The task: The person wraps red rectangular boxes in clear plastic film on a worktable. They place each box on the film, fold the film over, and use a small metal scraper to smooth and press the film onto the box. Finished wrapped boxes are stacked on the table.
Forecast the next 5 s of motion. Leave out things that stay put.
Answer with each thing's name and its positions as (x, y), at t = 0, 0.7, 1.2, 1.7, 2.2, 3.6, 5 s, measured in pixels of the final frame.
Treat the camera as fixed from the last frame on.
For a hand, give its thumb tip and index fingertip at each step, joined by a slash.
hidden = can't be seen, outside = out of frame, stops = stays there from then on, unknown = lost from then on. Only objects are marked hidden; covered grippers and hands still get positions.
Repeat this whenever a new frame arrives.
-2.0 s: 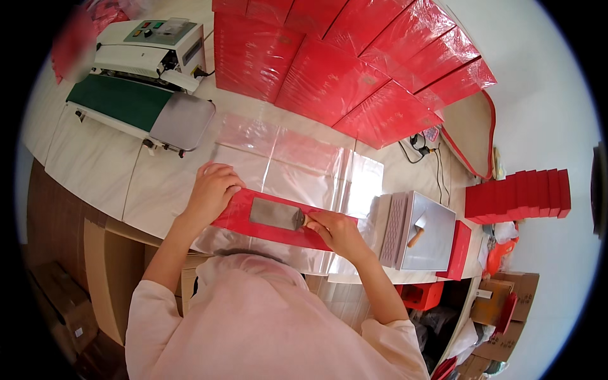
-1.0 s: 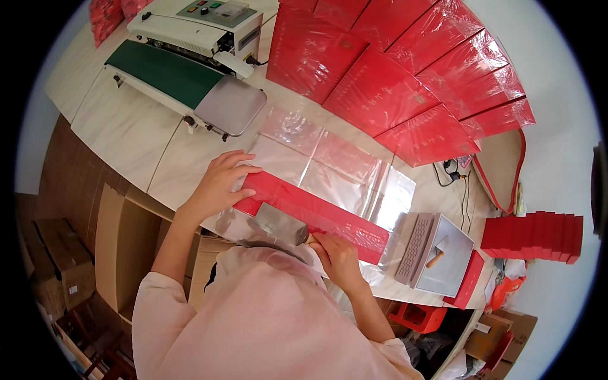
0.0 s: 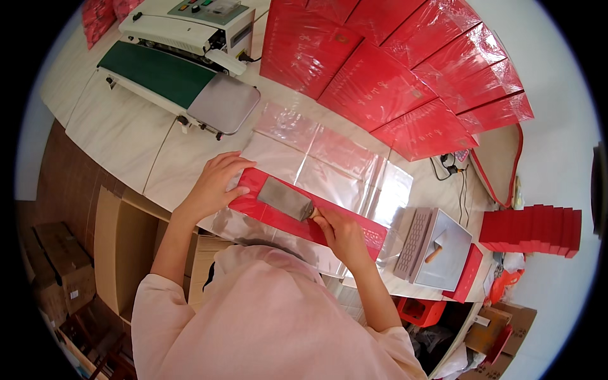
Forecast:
metal scraper with wooden handle: (295, 203) (302, 189) (361, 194) (267, 209) (274, 185) (289, 221) (324, 235)
left hand: (244, 193)/(253, 165) (244, 189)/(252, 163) (230, 179)/(226, 151) (232, 180)/(235, 185) (230, 180)/(234, 181) (225, 179)/(223, 189) (256, 205)/(269, 190)
right hand: (318, 220)/(319, 210) (324, 205)/(325, 199) (375, 213)/(375, 208) (293, 219)/(293, 209) (298, 196)/(299, 188) (305, 243)/(309, 237) (335, 259)/(341, 253)

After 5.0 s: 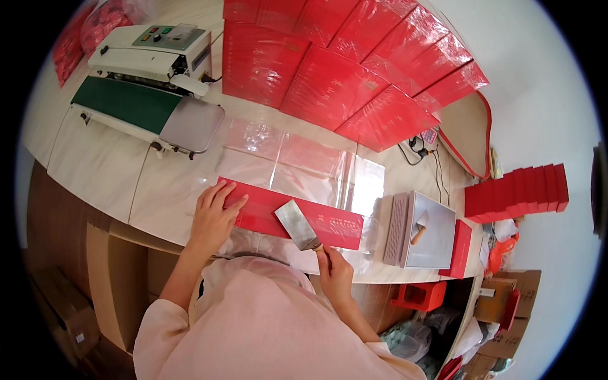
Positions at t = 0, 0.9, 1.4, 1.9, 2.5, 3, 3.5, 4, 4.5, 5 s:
red box in clear film: (290, 215) (289, 219) (285, 218) (289, 219) (285, 220) (285, 219) (284, 219) (280, 216) (273, 214) (272, 198)
metal scraper with wooden handle: (303, 233) (408, 233) (417, 249) stops
left hand: (234, 214)/(244, 197) (221, 211)/(231, 195) (216, 210)/(228, 195) (176, 182)/(178, 178) (185, 180)/(196, 188) (209, 199)/(210, 204) (204, 197)/(207, 206) (171, 194)/(180, 195) (212, 233)/(224, 233) (176, 204)/(196, 180)
right hand: (318, 254)/(322, 247) (407, 250)/(404, 251) (417, 256)/(413, 259) (373, 230)/(354, 228) (370, 233)/(361, 233) (376, 230)/(372, 232) (377, 229)/(373, 235) (386, 216)/(390, 209) (262, 233)/(254, 188) (311, 249)/(337, 199)

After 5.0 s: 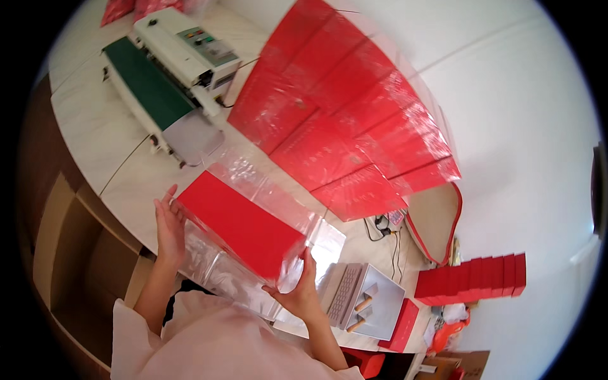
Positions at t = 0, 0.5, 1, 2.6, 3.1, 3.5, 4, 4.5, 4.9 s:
red box in clear film: (242, 228) (282, 245) (319, 259) (273, 245) (275, 243) (264, 239) (258, 238) (263, 242) (252, 241)
metal scraper with wooden handle: (367, 299) (367, 299) (363, 294) (331, 292) (328, 292) (334, 303) (323, 286) (326, 273) (327, 272)
left hand: (155, 200)/(179, 188) (191, 199)/(190, 173) (322, 279)/(315, 272) (285, 295)/(293, 290) (297, 280)/(300, 275) (301, 269)/(301, 266) (299, 248)/(298, 244) (316, 253)/(332, 235) (316, 253)/(323, 244)
right hand: (261, 286)/(298, 247) (284, 284)/(313, 259) (355, 301)/(361, 302) (339, 309)/(342, 299) (341, 311)/(344, 300) (353, 320)/(356, 309) (343, 305)/(346, 293) (344, 292)/(347, 280) (342, 289)/(345, 277)

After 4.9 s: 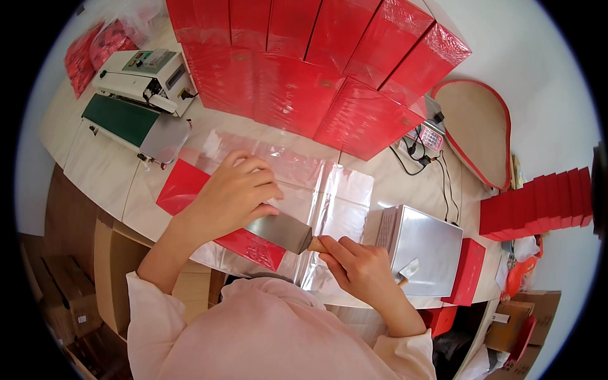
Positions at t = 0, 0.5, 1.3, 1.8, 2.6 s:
red box in clear film: (226, 215) (221, 214) (219, 206) (231, 209) (243, 218)
metal scraper with wooden handle: (290, 236) (302, 241) (407, 244) stops
left hand: (272, 214)/(275, 200) (247, 207)/(248, 204) (128, 170)/(137, 154) (166, 173)/(186, 169) (187, 196)/(188, 187)
right hand: (324, 256)/(323, 240) (335, 260)/(337, 249) (398, 254)/(410, 247) (263, 257)/(261, 250) (309, 254)/(316, 249)

